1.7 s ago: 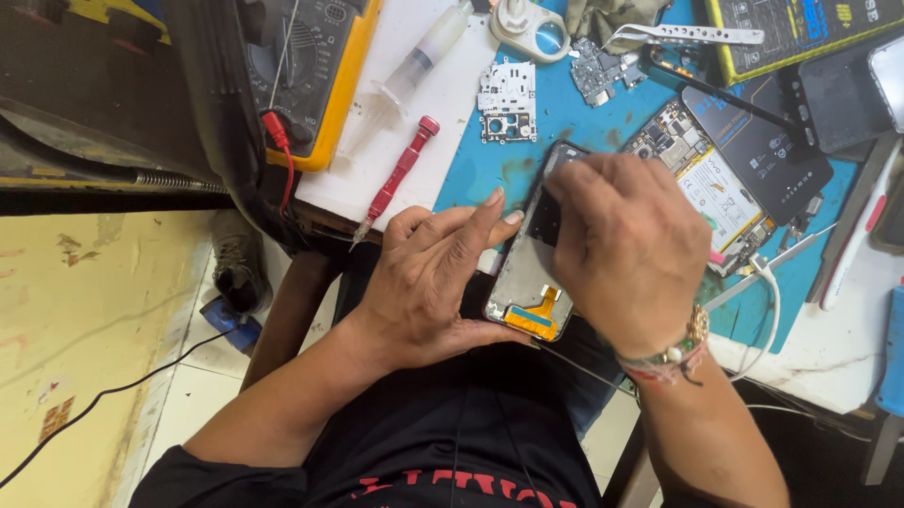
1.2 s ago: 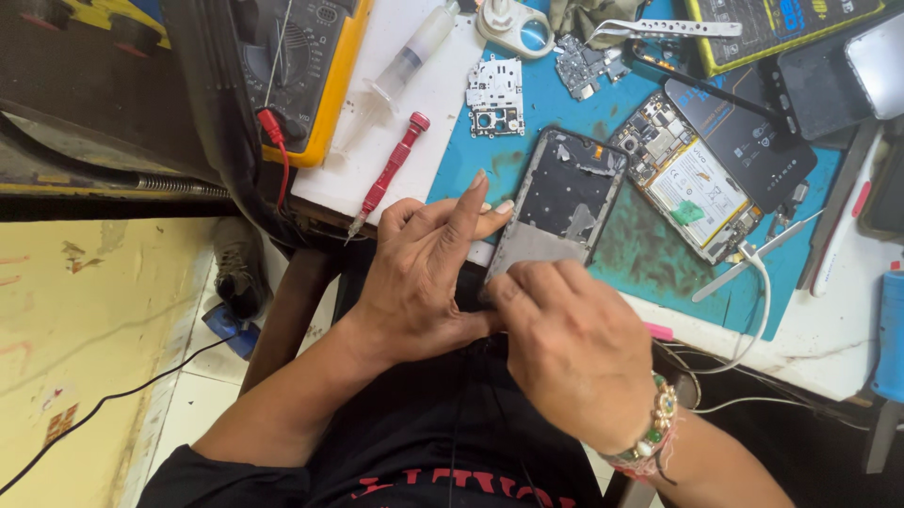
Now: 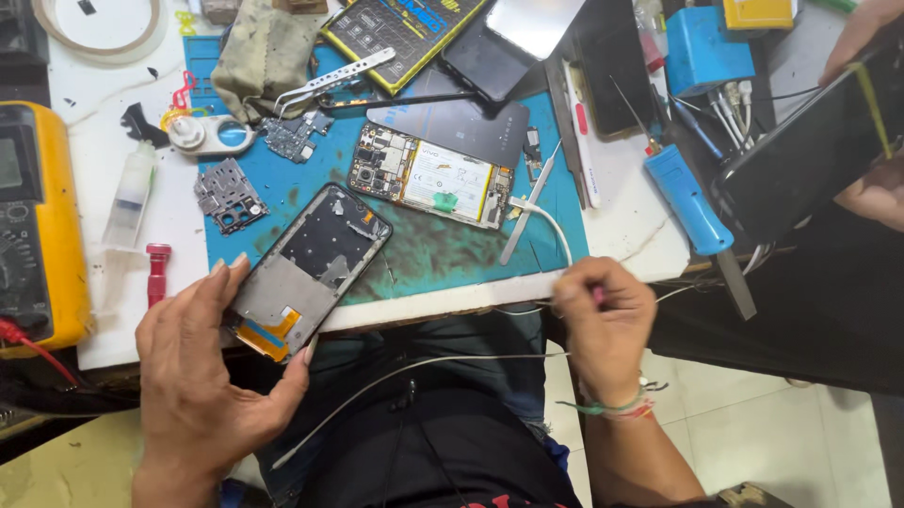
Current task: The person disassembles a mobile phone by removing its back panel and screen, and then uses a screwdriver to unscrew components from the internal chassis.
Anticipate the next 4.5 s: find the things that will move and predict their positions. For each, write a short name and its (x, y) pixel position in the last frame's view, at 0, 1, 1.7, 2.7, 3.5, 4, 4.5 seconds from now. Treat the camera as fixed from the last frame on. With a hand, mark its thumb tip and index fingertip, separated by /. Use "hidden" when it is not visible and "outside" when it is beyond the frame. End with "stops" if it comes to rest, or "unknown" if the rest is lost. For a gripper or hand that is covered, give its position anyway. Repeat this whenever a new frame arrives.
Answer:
red-edged phone with orange flex cable: (308, 271) (303, 277) (308, 257) (278, 278) stops
opened phone with white battery and attached black screen: (435, 176) (435, 176) (435, 176) (442, 172) (440, 191) (440, 191) (454, 233)
pink utility knife: (597, 295) hidden hidden (584, 147) hidden hidden (577, 315)
white charging cable: (562, 247) (562, 247) (562, 247) (562, 247) (562, 247) (518, 249) (532, 285)
left hand: (299, 349)/(224, 263) (315, 324)/(228, 256) (357, 309)/(308, 238) (531, 293)/(490, 194) (506, 288)/(472, 204) (455, 263)/(418, 191) (380, 248)/(489, 228)
right hand: (560, 283)/(560, 290) (433, 255)/(446, 216) (505, 174)/(521, 155) (542, 136)/(548, 118) (522, 156)/(537, 129) (524, 252)/(519, 232) (541, 290)/(559, 273)

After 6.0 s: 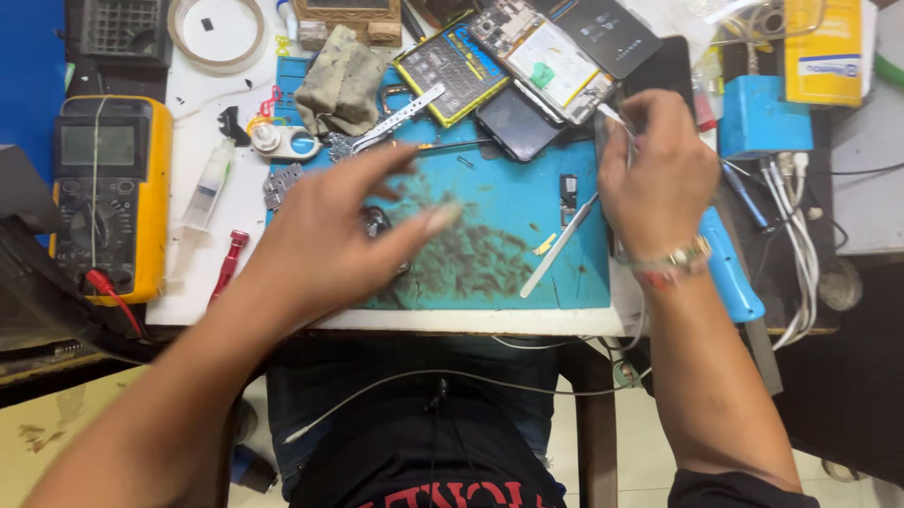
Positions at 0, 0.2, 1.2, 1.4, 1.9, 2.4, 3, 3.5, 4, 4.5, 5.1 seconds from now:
red-edged phone with orange flex cable: (376, 226) (329, 268) (434, 213) (423, 171) (425, 284) (423, 380) (433, 425) (455, 411) (457, 427) (459, 424) (485, 312)
pink utility knife: hidden hidden (538, 292) (538, 305) (574, 309) (547, 249) (519, 185) stops
white charging cable: (621, 130) (631, 190) stops
left hand: (441, 219)/(412, 154) (350, 315)/(298, 224) (442, 253)/(414, 205) (416, 222)/(406, 213) (305, 264)/(402, 271) (389, 397)/(459, 345) (396, 371)/(467, 401) (472, 473)/(477, 367) (473, 479)/(489, 406) (476, 465)/(487, 408) (517, 294)/(514, 249)
right hand: (610, 127)/(626, 116) (526, 253)/(543, 227) (530, 290)/(526, 259) (505, 285)/(514, 266) (518, 293)/(511, 270) (510, 236)/(502, 200) (501, 382)/(479, 371) (478, 443)/(494, 406) (481, 449)/(502, 421) (498, 434)/(499, 422) (482, 375)/(462, 377)

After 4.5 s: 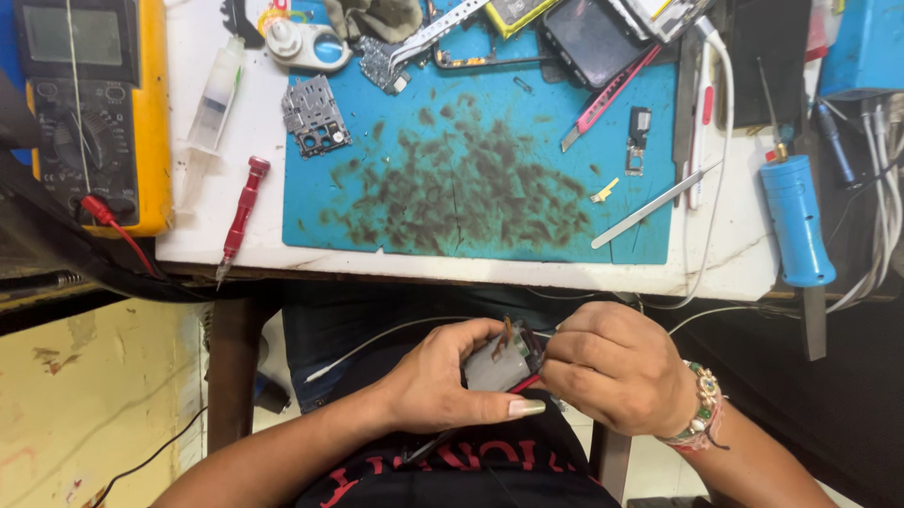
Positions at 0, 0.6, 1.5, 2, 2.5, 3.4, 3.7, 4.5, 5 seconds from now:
red-edged phone with orange flex cable: (497, 367) (545, 251) (567, 166) (553, 181) (547, 188) (553, 225) (525, 211) (497, 329) (506, 377)
left hand: (516, 410)/(524, 352) (590, 231)/(580, 180) (588, 232)/(594, 103) (560, 247)/(622, 88) (558, 249)/(616, 102) (547, 256)/(616, 162) (514, 320)/(458, 203) (490, 405)/(527, 256) (479, 439)/(546, 317)
right hand: (543, 381)/(548, 368) (542, 319)/(521, 320) (681, 189)/(665, 142) (619, 229)/(650, 164) (607, 239)/(633, 171) (596, 244)/(615, 199) (597, 266)/(614, 228) (538, 342)/(584, 284) (554, 357)/(589, 315)

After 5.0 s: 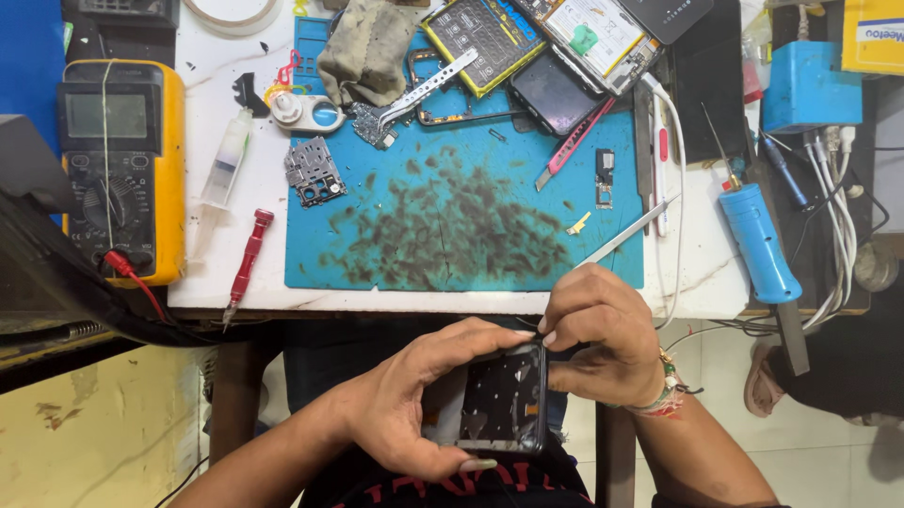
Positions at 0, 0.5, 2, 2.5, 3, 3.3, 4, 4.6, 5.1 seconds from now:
red-edged phone with orange flex cable: (483, 402) (483, 426) (489, 363) (484, 338) (478, 285) (472, 238) (476, 210) (469, 230) (458, 227)
left hand: (460, 465)/(518, 343) (457, 483)/(513, 380) (466, 426)/(528, 323) (476, 398)/(529, 307) (488, 332)/(518, 260) (503, 269)/(509, 218) (512, 237)/(508, 193) (505, 232)/(510, 185) (481, 167)/(496, 175)
right hand: (529, 381)/(556, 340) (533, 414)/(555, 384) (544, 365)/(556, 338) (539, 356)/(560, 336) (541, 283)/(563, 271) (532, 222)/(545, 214) (540, 198)/(531, 190) (536, 229)/(522, 209) (493, 233)/(490, 221)

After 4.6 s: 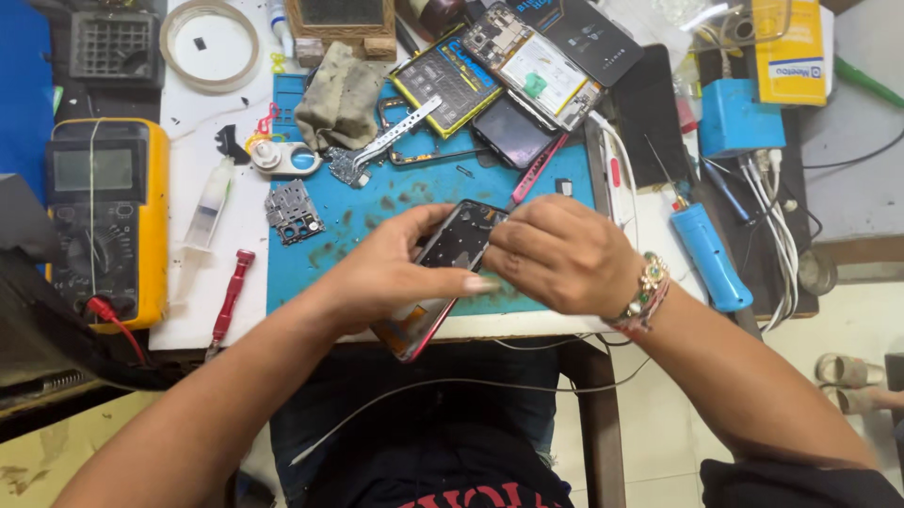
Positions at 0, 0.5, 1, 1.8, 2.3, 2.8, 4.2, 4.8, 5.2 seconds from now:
red-edged phone with orange flex cable: (441, 271) (430, 268) (434, 275) (425, 256) (405, 219) (394, 216) (448, 260) (458, 261) (460, 269)
left hand: (473, 271)/(476, 225) (448, 210)/(463, 216) (475, 243)/(462, 212) (471, 218)/(470, 214) (423, 200)/(408, 147) (427, 233)/(358, 132) (490, 307)/(422, 178) (489, 309)/(429, 188) (485, 307)/(436, 196)
right hand: (502, 266)/(488, 250) (463, 273)/(458, 263) (453, 299)/(438, 294) (446, 329)/(426, 327) (462, 317)/(455, 289) (471, 302)/(471, 256) (512, 272)/(506, 248) (528, 267)/(526, 250) (527, 289)/(552, 265)

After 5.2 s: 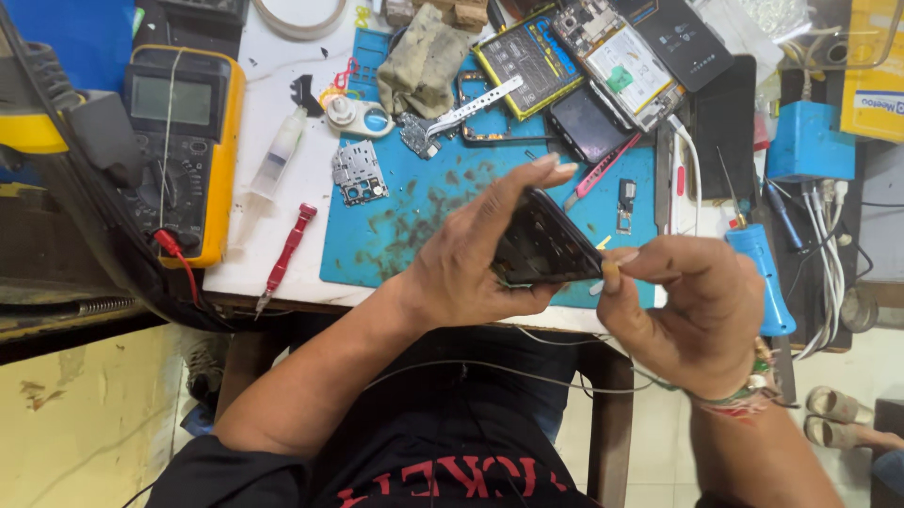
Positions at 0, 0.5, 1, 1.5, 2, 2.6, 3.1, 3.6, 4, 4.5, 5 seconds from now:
red-edged phone with orange flex cable: (544, 243) (544, 248) (533, 217) (476, 216) (453, 234) (458, 233) (461, 236) (460, 248) (459, 247) (476, 270) (492, 256)
phone back panel, red with black inside: hidden hidden hidden (490, 227) (491, 214) (489, 214) (503, 194) (513, 176) (519, 186) stops
left hand: (556, 286)/(545, 163) (562, 290)/(551, 162) (555, 263)/(523, 114) (495, 241)/(467, 111) (455, 217)/(436, 119) (422, 195)/(432, 138) (412, 199)/(425, 140) (390, 218)/(420, 170) (393, 228)/(423, 175) (443, 291)/(393, 216) (470, 309)/(451, 239)
right hand: (608, 274)/(642, 253) (583, 255)/(594, 192) (598, 144)/(583, 117) (516, 282)/(504, 220) (522, 272)/(518, 219) (505, 274)/(519, 216) (537, 254)/(531, 220) (514, 232)/(523, 207) (478, 302)/(506, 252) (508, 325)/(511, 301) (523, 302)/(531, 278)

